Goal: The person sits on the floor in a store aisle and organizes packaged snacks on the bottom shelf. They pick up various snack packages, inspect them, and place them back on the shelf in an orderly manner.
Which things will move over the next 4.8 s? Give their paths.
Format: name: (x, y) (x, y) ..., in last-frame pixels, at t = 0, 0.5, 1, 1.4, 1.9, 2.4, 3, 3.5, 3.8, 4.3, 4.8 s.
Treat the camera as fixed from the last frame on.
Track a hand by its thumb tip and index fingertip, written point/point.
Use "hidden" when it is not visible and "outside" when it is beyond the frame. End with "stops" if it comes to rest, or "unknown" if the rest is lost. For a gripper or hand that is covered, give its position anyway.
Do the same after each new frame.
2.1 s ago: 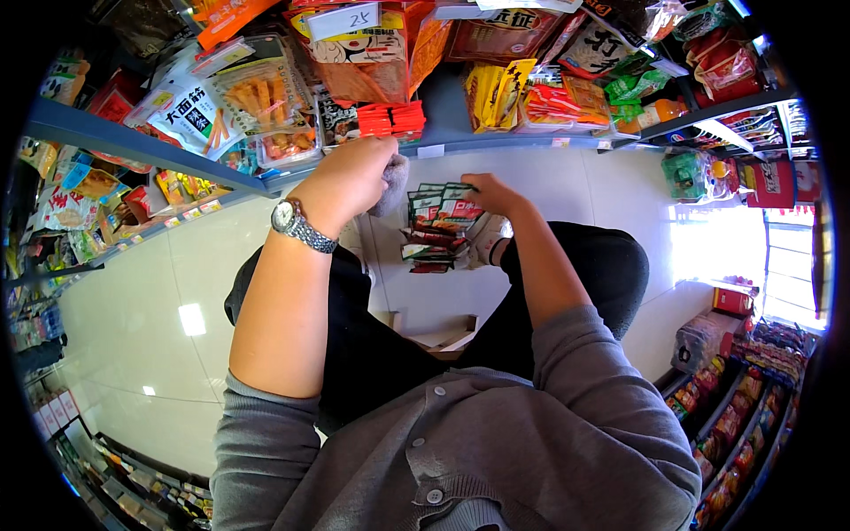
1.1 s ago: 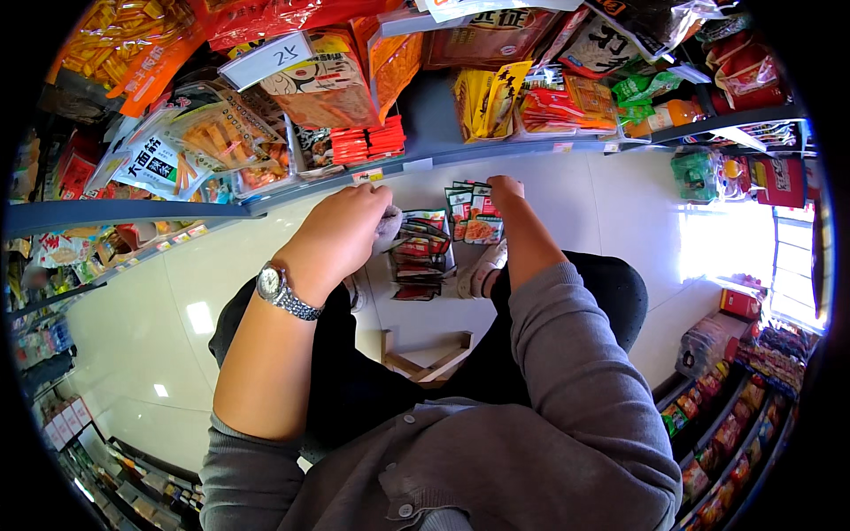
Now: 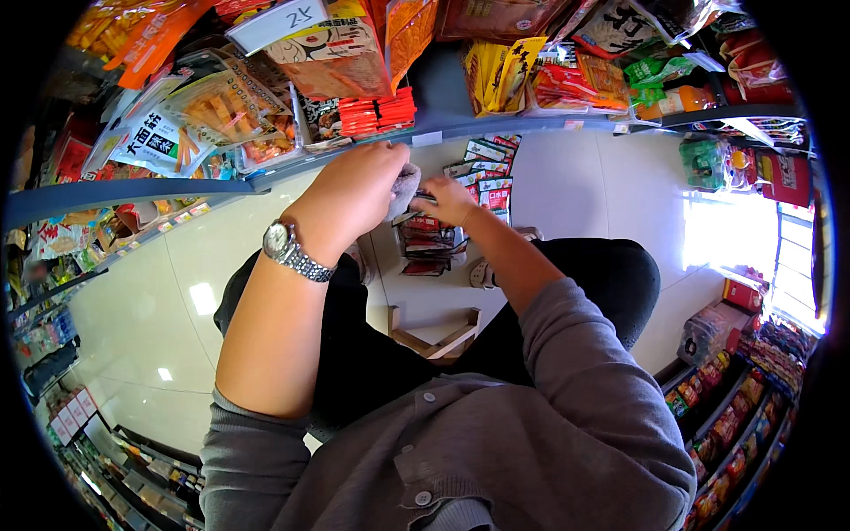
gray cloth: (404, 189) (414, 179) (429, 174) (426, 176) (421, 178) (420, 174) (417, 181) (408, 179) (408, 180) (395, 183) (399, 189)
bunch of green and red snack packets: (428, 220) (425, 217) (496, 218) (475, 225) (475, 233) (475, 233) hidden hidden hidden hidden hidden
bunch of green and red snack packets: hidden hidden (430, 223) (430, 223) (429, 225) (474, 192) (481, 222) stops
left hand: (385, 193)/(395, 167) (397, 185)/(404, 161) (411, 185)/(418, 161) unknown
right hand: (415, 203)/(421, 192) (439, 212)/(437, 205) (508, 203)/(502, 190) (472, 186)/(471, 171) (436, 243)/(428, 234) (503, 212)/(493, 190) (494, 203)/(480, 193) (430, 222)/(428, 186) (438, 242)/(433, 221) (423, 223)/(443, 192) (413, 218)/(447, 199)

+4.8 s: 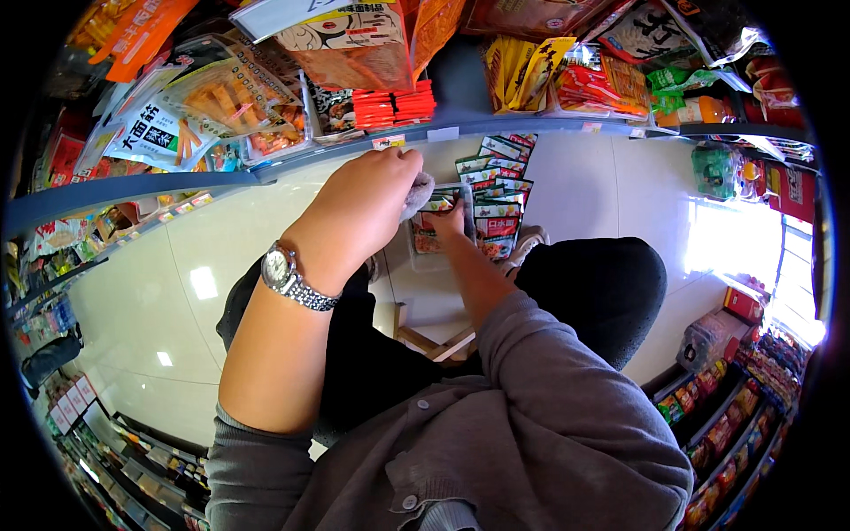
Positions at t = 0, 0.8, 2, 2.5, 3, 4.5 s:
gray cloth: (418, 194) (417, 199) (413, 197) (407, 193) (382, 173) (448, 138)
bunch of green and red snack packets: (430, 223) (436, 218) (431, 216) (431, 225) (426, 265) (784, 306)
left hand: (396, 202)/(407, 174) (391, 208)/(407, 184) (384, 205)/(401, 181) (384, 203)/(395, 176) (370, 175)/(372, 142) (440, 134)/(429, 121)
right hand: (423, 214)/(457, 195) (418, 214)/(450, 194) (415, 213)/(430, 192) (413, 216)/(425, 206) (419, 225)/(426, 218) (637, 190)/(638, 180)

